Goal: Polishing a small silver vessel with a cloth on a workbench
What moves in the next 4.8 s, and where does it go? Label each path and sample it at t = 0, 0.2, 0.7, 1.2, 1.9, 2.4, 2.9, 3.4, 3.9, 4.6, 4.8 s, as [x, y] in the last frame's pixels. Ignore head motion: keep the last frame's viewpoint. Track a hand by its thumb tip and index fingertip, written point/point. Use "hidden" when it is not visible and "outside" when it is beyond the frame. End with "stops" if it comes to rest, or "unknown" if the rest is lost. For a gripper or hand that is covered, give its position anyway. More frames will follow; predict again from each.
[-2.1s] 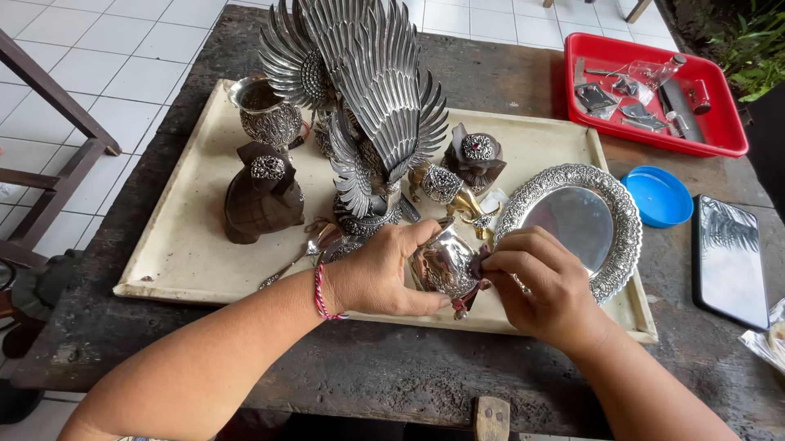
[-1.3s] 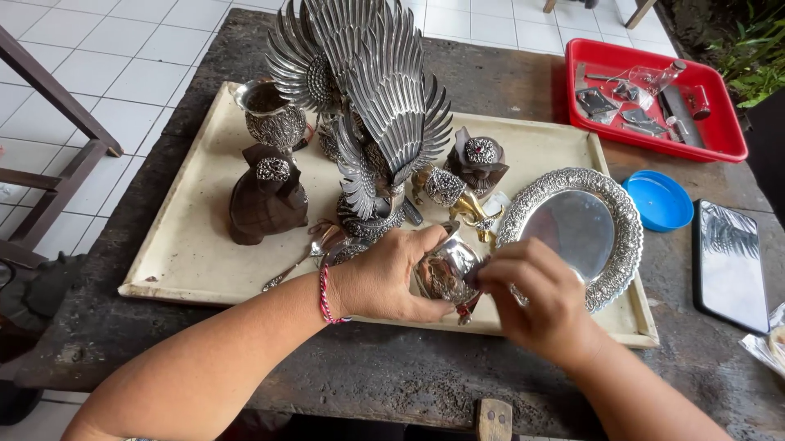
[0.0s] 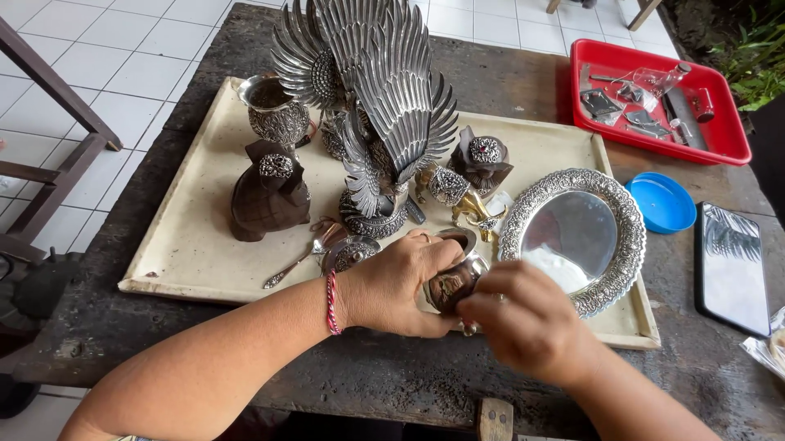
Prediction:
small dark polishing cloth: [479, 276] [477, 278] [448, 300] [453, 295] [459, 289] [490, 257] [476, 278] [465, 293] [474, 277] [460, 300] [487, 275]
left hand: [463, 328]/[446, 280] [463, 318]/[438, 272] [455, 314]/[440, 267] [455, 317]/[438, 252] [471, 313]/[443, 264] [470, 330]/[449, 270] [462, 318]/[444, 263] [456, 316]/[447, 261] [457, 316]/[444, 260] [468, 319]/[445, 270] [470, 324]/[446, 267]
right hand: [477, 317]/[465, 302] [490, 284]/[485, 279] [463, 323]/[449, 308] [483, 290]/[471, 282] [469, 289]/[461, 296] [500, 252]/[495, 250] [485, 280]/[485, 275] [480, 311]/[466, 296] [486, 289]/[479, 273] [473, 322]/[456, 304] [491, 280]/[490, 259]

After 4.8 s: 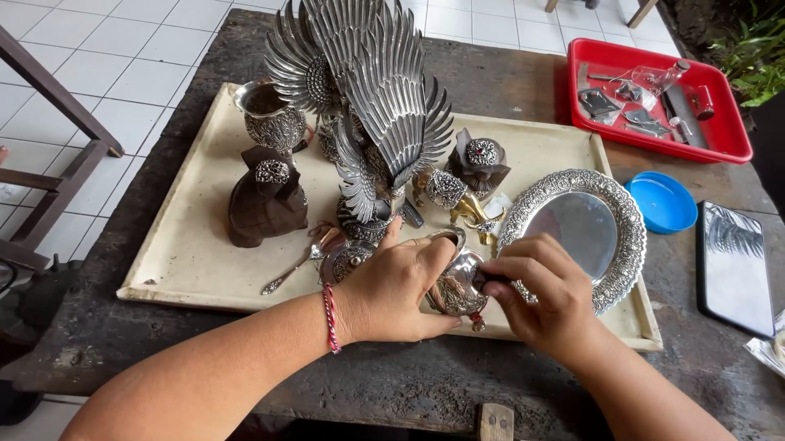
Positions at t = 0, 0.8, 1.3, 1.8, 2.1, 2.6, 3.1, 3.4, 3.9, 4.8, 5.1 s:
small dark polishing cloth: [482, 279] [481, 277] [457, 300] [463, 281] [458, 298] [485, 273] [476, 287] [485, 277] [463, 297] [480, 279] [460, 305]
right hand: [486, 284]/[485, 264] [483, 276]/[484, 269] [465, 324]/[454, 304] [485, 297]/[468, 281] [464, 326]/[449, 305] [488, 281]/[490, 256] [481, 293]/[488, 274] [491, 277]/[495, 262] [474, 321]/[466, 301] [480, 281]/[483, 267] [464, 302]/[462, 298]

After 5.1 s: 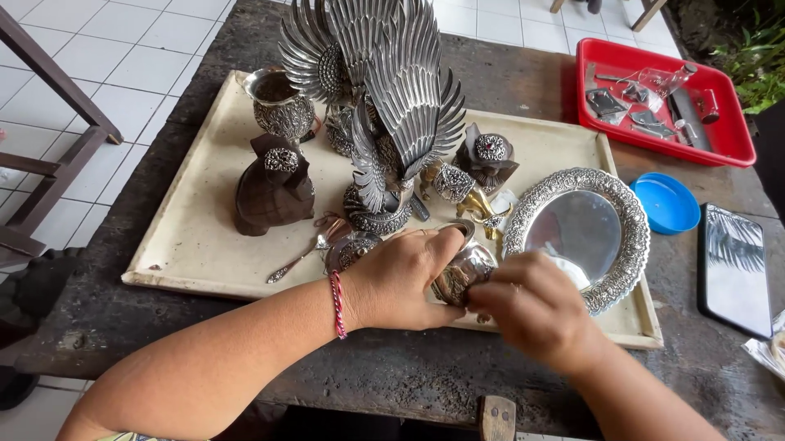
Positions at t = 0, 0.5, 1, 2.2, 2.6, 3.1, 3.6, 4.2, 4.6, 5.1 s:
small dark polishing cloth: [467, 298] [495, 269] [462, 299] [469, 293] [473, 288] [494, 268] [497, 266] [501, 263] [489, 267] [483, 276]
left hand: [469, 315]/[452, 262] [465, 323]/[450, 267] [473, 326]/[455, 265] [476, 323]/[454, 266] [469, 319]/[455, 264] [460, 321]/[453, 266] [475, 329]/[450, 267] [467, 317]/[452, 264] [474, 312]/[448, 274] [463, 324]/[441, 290]
right hand: [472, 294]/[469, 290] [493, 271]/[502, 258] [466, 321]/[462, 302] [482, 300]/[476, 284] [484, 296]/[476, 280] [493, 266]/[496, 259] [474, 314]/[468, 295] [496, 263]/[499, 250] [491, 267]/[490, 260] [495, 302]/[479, 293]

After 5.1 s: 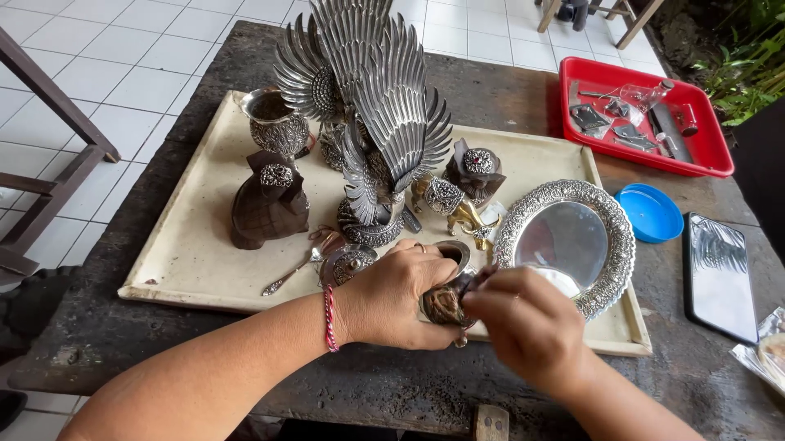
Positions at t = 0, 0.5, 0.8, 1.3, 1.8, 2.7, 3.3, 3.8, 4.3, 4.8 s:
small shiny silver pot: [449, 292] [448, 279] [447, 277] [444, 275] [445, 276] [449, 279] stops
small dark polishing cloth: [472, 284] [468, 289] [459, 300] [475, 283] [469, 293] [470, 296] [472, 295] [473, 294] [478, 290] hidden
left hand: [455, 333]/[433, 299] [464, 322]/[447, 283] [460, 315]/[439, 281] [456, 309]/[438, 277] [457, 314]/[454, 276] [459, 317]/[448, 284] [460, 328]/[437, 286] [463, 322]/[443, 285] [458, 325]/[441, 290] [458, 328]/[436, 288]
right hand: [484, 309]/[469, 301] [478, 310]/[472, 302] [468, 325]/[456, 317] [478, 285]/[484, 274] [477, 300]/[479, 290] [484, 297]/[480, 284] [469, 327]/[461, 310] [483, 292]/[481, 279] [485, 292]/[485, 277] [474, 327]/[459, 310]

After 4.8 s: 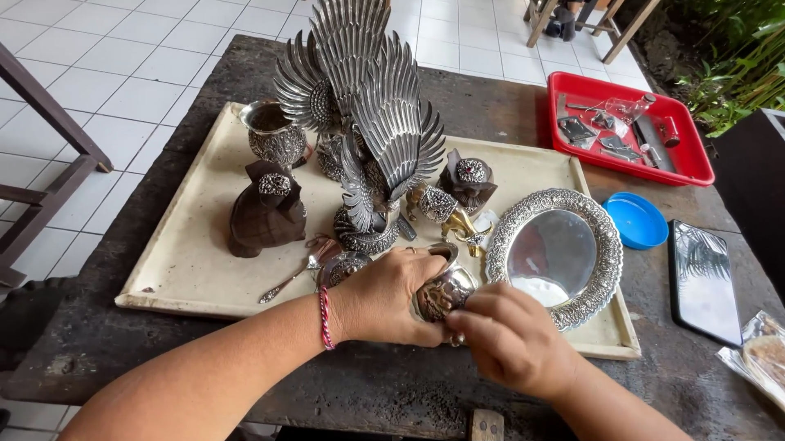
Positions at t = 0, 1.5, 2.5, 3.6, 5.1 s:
small dark polishing cloth: hidden [462, 298] [453, 312] [456, 305] [464, 312]
right hand: [470, 331]/[455, 315] [466, 307]/[472, 283] [463, 328]/[456, 310] [458, 341]/[455, 313] [458, 331]/[466, 319]

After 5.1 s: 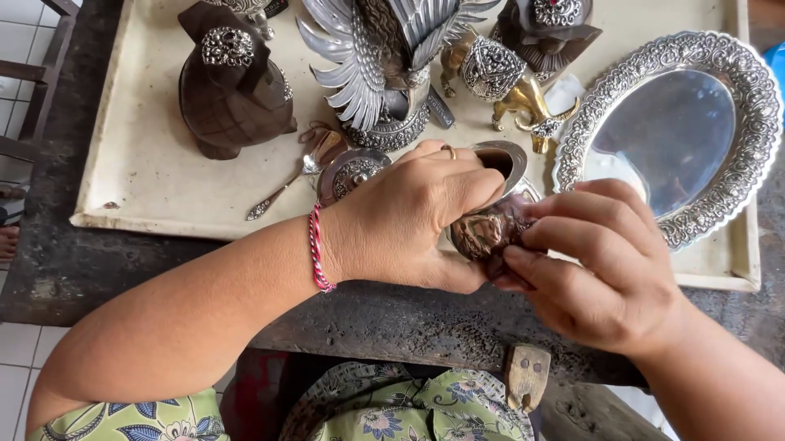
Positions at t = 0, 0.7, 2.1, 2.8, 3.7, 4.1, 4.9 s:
small shiny silver pot: [494, 214] [489, 219] [484, 222] [479, 222] [487, 223] [487, 220] [493, 211]
small dark polishing cloth: [513, 245] [510, 236] [509, 243] [507, 245] [534, 221] [535, 229] [479, 276]
left hand: [490, 271]/[468, 222] [509, 275]/[473, 219] [493, 277]/[469, 224] [494, 280]/[470, 229] [496, 269]/[462, 227] [493, 272]/[464, 223] [505, 282]/[484, 235]
right hand: [502, 272]/[515, 254] [507, 270]/[516, 236] [499, 278]/[510, 243] [497, 283]/[506, 245] [533, 219]/[553, 210] [529, 241]/[538, 222] [489, 294]/[501, 267]

